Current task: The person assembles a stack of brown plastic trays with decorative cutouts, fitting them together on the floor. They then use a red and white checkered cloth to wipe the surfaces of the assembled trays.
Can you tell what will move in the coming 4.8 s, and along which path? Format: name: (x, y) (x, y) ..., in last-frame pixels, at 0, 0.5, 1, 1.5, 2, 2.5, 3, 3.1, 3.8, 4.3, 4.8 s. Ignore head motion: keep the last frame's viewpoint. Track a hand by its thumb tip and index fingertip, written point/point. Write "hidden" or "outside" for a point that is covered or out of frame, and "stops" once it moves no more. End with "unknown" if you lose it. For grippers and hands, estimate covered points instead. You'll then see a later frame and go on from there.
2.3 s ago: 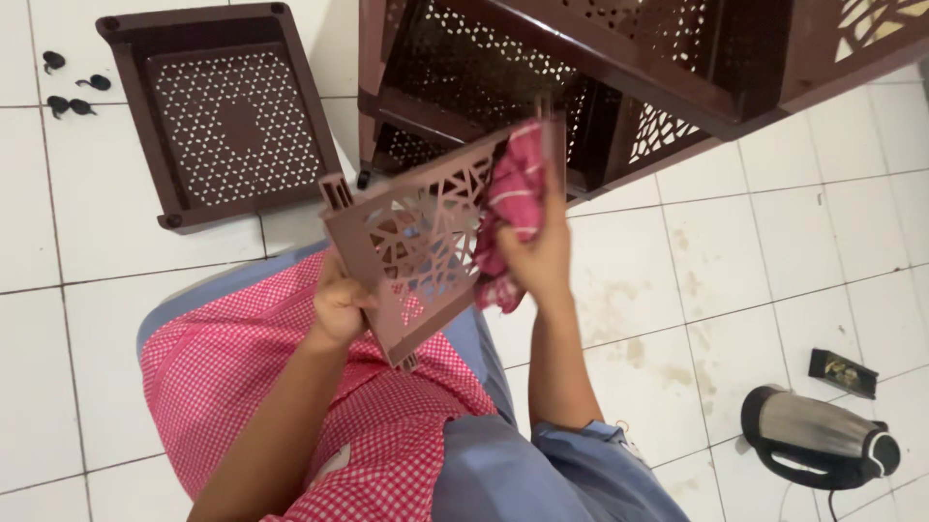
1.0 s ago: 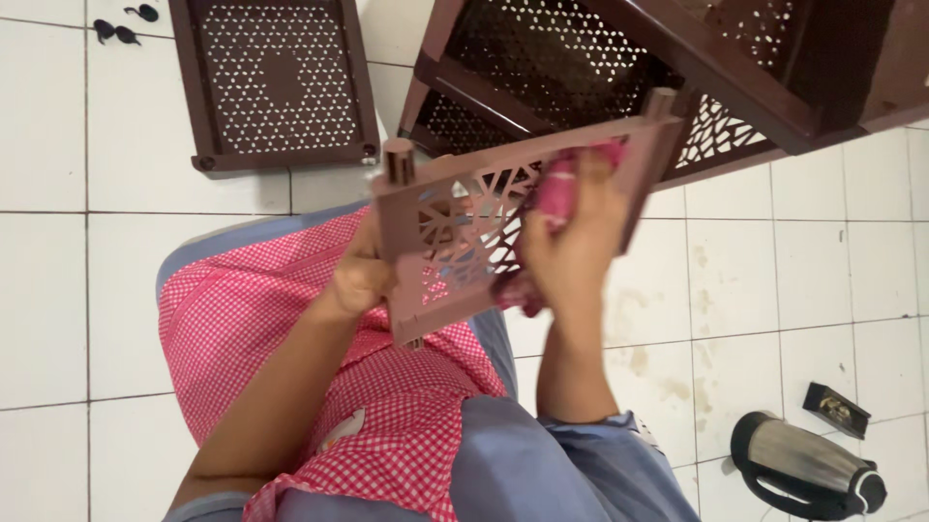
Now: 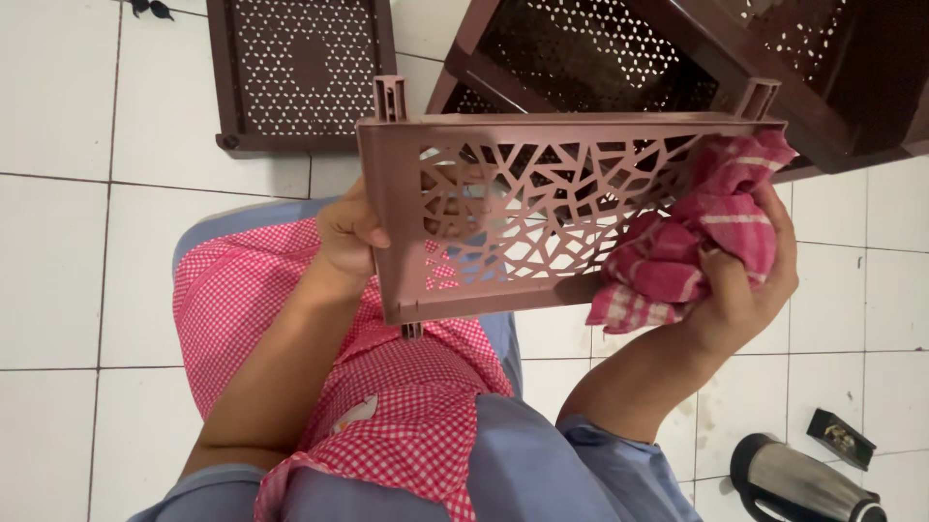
mauve plastic side panel with cutouts: (559, 210) (533, 203) (445, 203) (411, 191) (405, 172) (334, 210) (263, 189) (265, 188) (237, 256) (219, 285) (220, 196)
red and white checkered cloth: (694, 232) (559, 206) (523, 221) (548, 225) (509, 180) (528, 103) (347, 201) (339, 209) (431, 249) (529, 133) (316, 216)
left hand: (375, 231)/(412, 165) (403, 259)/(445, 173) (325, 246)/(344, 184) (258, 263)/(267, 193) (324, 306)/(314, 220) (319, 287)/(260, 122) (343, 250)/(315, 127) (338, 249)/(316, 132) (243, 246)/(238, 91) (244, 288)/(250, 96) (297, 243)/(278, 110)
right hand: (716, 262)/(759, 183) (554, 210)/(599, 161) (548, 221)/(535, 163) (570, 212)/(559, 161) (541, 142)/(546, 97) (545, 44)/(537, 14) (349, 207)/(325, 139) (341, 220)/(308, 151) (460, 275)/(403, 224) (552, 105)/(545, 7) (328, 197)/(288, 151)

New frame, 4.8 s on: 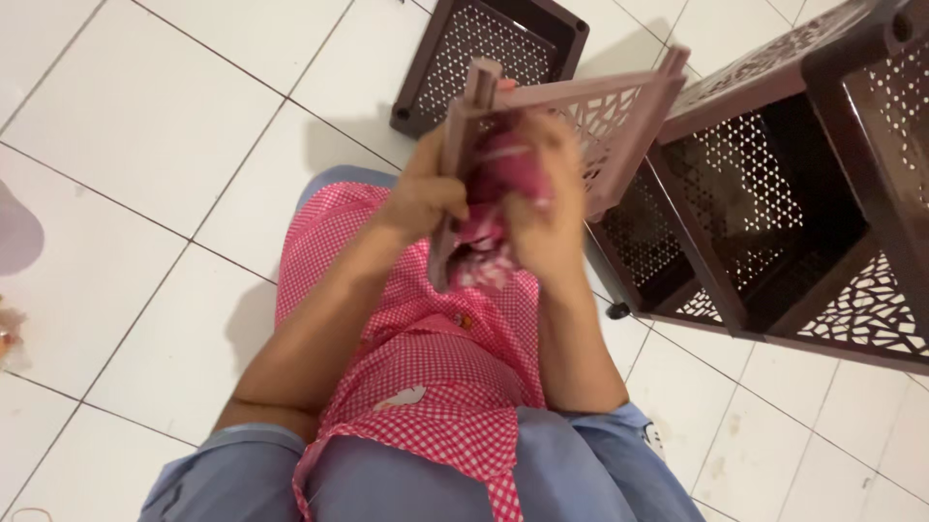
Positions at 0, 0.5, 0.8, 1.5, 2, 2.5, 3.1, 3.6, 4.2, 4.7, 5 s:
mauve plastic side panel with cutouts: (563, 145) (534, 171) (497, 141) (549, 126) (445, 91) (340, 71) (324, 72) (344, 65) stops
red and white checkered cloth: (496, 196) (507, 225) (645, 241) (681, 249) (653, 217) (504, 187) (474, 186) (728, 254) (798, 352) (771, 308) (810, 331)
brown plastic tiered tray rack: (784, 196) (784, 196) (784, 196) (784, 196) (784, 196) (784, 196) (784, 196) (784, 196) outside outside outside
left hand: (467, 208)/(515, 104) (432, 157)/(459, 113) (339, 141)/(397, 72) (328, 180)/(391, 33) (292, 111)/(304, 46) (317, 118)/(316, 102) (347, 126)/(340, 123) (644, 193)/(664, 141) (844, 315)/(904, 266) (879, 101)/(851, 106) outside
right hand: (516, 187)/(509, 137) (454, 282)/(421, 263) (555, 235)/(535, 212) (706, 268)/(717, 202) (689, 197)/(681, 140) (530, 156)/(513, 135) (498, 154)/(481, 139) (743, 284)/(814, 250) (843, 370)/(903, 347) (800, 328)/(829, 272) (862, 360)/(873, 325)

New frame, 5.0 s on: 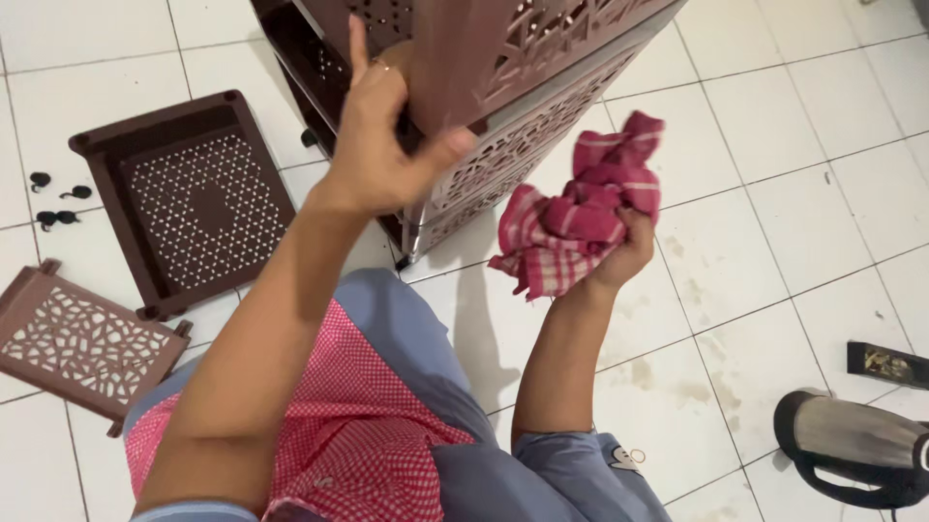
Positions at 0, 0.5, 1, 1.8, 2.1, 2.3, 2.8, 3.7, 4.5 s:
red and white checkered cloth: (581, 215) (577, 222) (595, 219) (561, 235) (480, 261) (479, 260) (488, 254) (655, 81) (431, 217)
brown plastic tiered tray rack: (464, 123) (485, 138) (469, 164) (471, 139) (471, 139) (471, 139) (471, 139) (436, 159) (447, 130)
mauve plastic side panel with cutouts: (544, 32) (483, 39) (533, 32) (580, 25) (580, 25) (580, 25) (580, 25) outside (519, 1)
left hand: (471, 138)/(455, 79) (356, 87)/(350, 83) (358, 154)/(309, 60) (315, 197)/(342, 203) (376, 237)/(408, 247) (392, 242)/(414, 243) (453, 312)/(444, 291) (311, 50)/(378, 17) (278, 136)/(297, 91)
right hand: (627, 209)/(618, 166) (612, 224)/(607, 188) (636, 226)/(628, 191) (601, 233)/(591, 190) (519, 259)/(519, 218) (513, 256)/(516, 221) (522, 252)/(518, 218) (682, 60)/(735, 18) (421, 220)/(452, 176)

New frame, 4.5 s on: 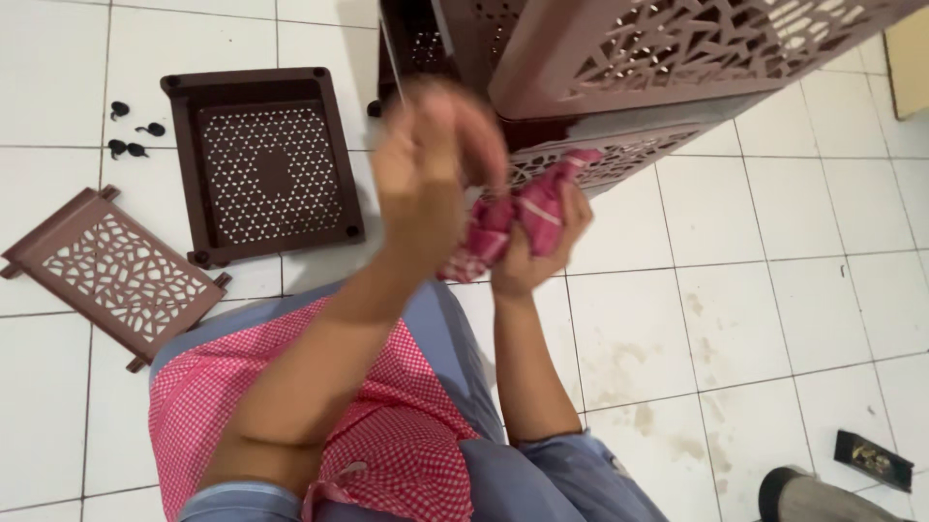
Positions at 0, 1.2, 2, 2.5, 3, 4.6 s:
red and white checkered cloth: (523, 215) (726, 168) (456, 239) (558, 177) (590, 134) hidden
brown plastic tiered tray rack: (559, 138) (550, 158) (551, 144) (553, 135) (559, 141) (523, 113)
mauve plastic side panel with cutouts: (711, 36) (676, 75) (665, 72) (643, 74) (602, 59) (601, 20)
left hand: (460, 108)/(461, 73) (530, 132)/(510, 68) (555, 148)/(544, 86) (547, 170)/(534, 81) (541, 151)/(522, 76) (508, 150)/(499, 99)
right hand: (512, 215)/(552, 181) (748, 166)/(773, 141) (487, 215)/(509, 206) (548, 165)/(593, 151) (624, 115)/(638, 99) unknown

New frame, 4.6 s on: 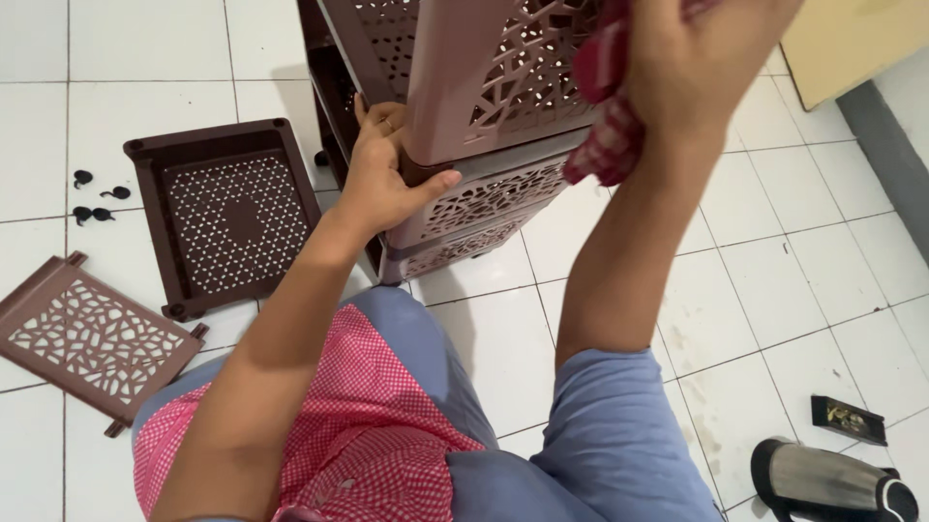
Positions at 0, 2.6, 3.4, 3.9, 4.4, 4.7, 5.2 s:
mauve plastic side panel with cutouts: (523, 58) (579, 2) (539, 32) (748, 37) (640, 31) (615, 39) (587, 40)
left hand: (456, 182)/(442, 135) (484, 182)/(416, 79) (387, 74)/outside (601, 135)/outside (354, 7)/outside (354, 48)/(366, 12) (433, 103)/(416, 58)

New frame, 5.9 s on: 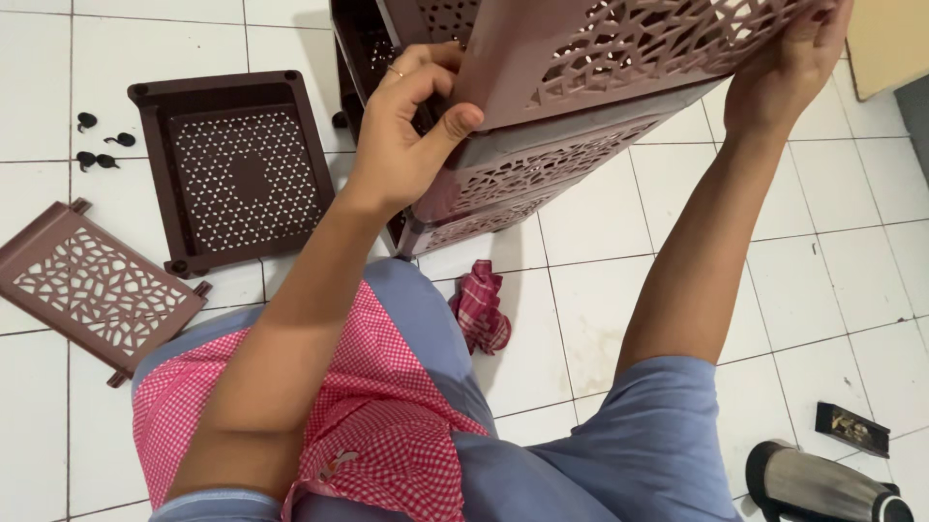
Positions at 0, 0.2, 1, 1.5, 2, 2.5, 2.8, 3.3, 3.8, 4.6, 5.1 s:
red and white checkered cloth: (480, 307) (480, 307) (480, 307) (478, 299) (802, 141) (610, 107) outside outside (735, 78) (747, 122) (824, 171)
brown plastic tiered tray rack: (501, 167) (501, 167) (501, 167) (501, 167) (530, 175) (531, 134) (543, 97) outside (513, 44) (512, 81) (549, 102)
mauve plastic side panel with cutouts: (646, 43) (643, 50) (653, 15) (631, 53) (597, 60) (596, 42) (602, 2) outside (675, 10) (701, 51) (879, 61)
left hand: (481, 120)/(454, 113) (478, 136)/(446, 125) (461, 140)/(442, 123) (480, 166)/(465, 107) (513, 104)/(486, 70) (502, 109)/(490, 128) (531, 129)/(514, 111) (542, 150)/(505, 148) (593, 132)/(562, 118) (593, 61)/(643, 67) (624, 118)/(633, 96)
right hand: (816, 13)/outside (822, 28)/outside (697, 106)/(747, 77) (464, 309)/(488, 280) (709, 138)/(800, 105) (519, 137)/(617, 84) outside (591, 69)/(652, 15) (671, 92)/(699, 67) (653, 139)/(680, 110) (706, 176)/(802, 182)

